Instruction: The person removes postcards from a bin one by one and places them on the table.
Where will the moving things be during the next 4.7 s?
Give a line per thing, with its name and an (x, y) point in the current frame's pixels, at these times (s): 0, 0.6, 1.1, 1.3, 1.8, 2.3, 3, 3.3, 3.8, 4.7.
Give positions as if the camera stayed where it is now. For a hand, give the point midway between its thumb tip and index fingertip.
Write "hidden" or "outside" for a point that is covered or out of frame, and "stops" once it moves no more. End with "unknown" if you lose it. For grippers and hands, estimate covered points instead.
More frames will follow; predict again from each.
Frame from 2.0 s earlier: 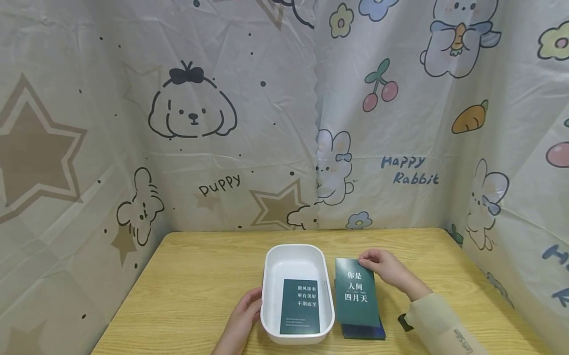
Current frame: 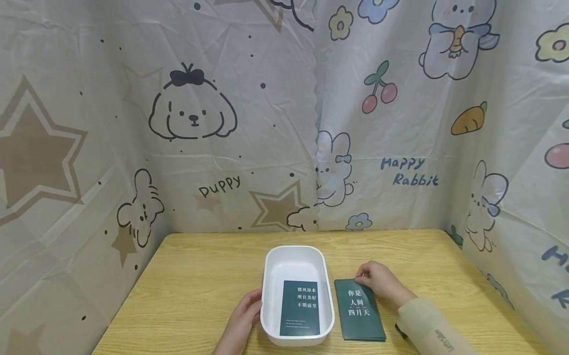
right hand: (348, 275) (348, 276) (349, 277) (349, 277) (349, 277) (351, 277) (350, 278) (347, 273) (328, 265) (296, 287)

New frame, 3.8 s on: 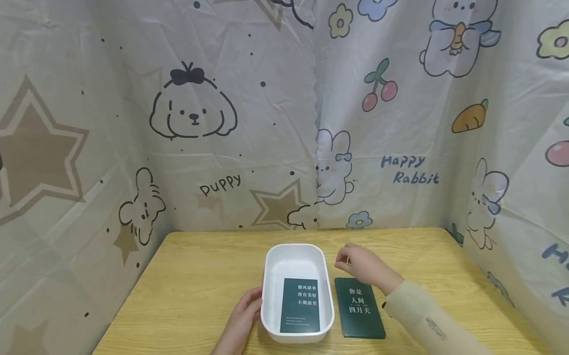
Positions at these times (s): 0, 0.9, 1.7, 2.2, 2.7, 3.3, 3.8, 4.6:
green postcard with three horizontal lines of text (微风徐来): (300, 305) (300, 305) (300, 304) (300, 304) (300, 301) (299, 295) (322, 277) (359, 292)
right hand: (328, 263) (297, 285) (297, 286) (295, 284) (294, 270) (299, 261) (323, 245) (349, 259)

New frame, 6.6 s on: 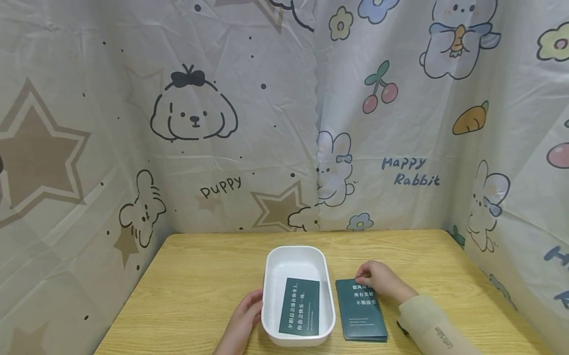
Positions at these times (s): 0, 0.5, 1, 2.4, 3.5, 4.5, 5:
right hand: (348, 276) (348, 277) (348, 277) (330, 266) (294, 287) stops

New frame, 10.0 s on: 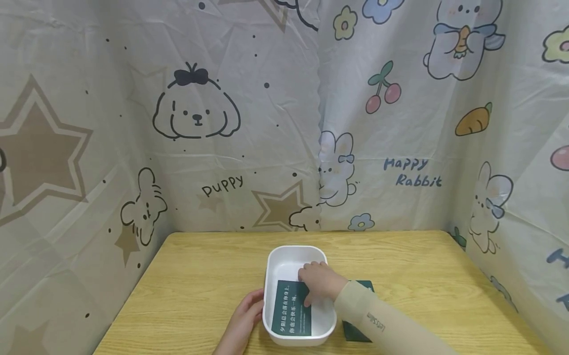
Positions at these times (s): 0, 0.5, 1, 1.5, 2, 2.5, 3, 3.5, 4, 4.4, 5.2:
green postcard with two lengthwise lines of text (夕阳总会落在你身上): (293, 308) (291, 308) (292, 308) (292, 307) (293, 305) (294, 301) (318, 278) (356, 285) (362, 302) (362, 306) (362, 310)
right hand: (296, 289) (294, 288) (295, 290) (294, 288) (293, 275) (294, 267) (321, 245) (348, 251) (352, 268) (352, 272) (350, 275)

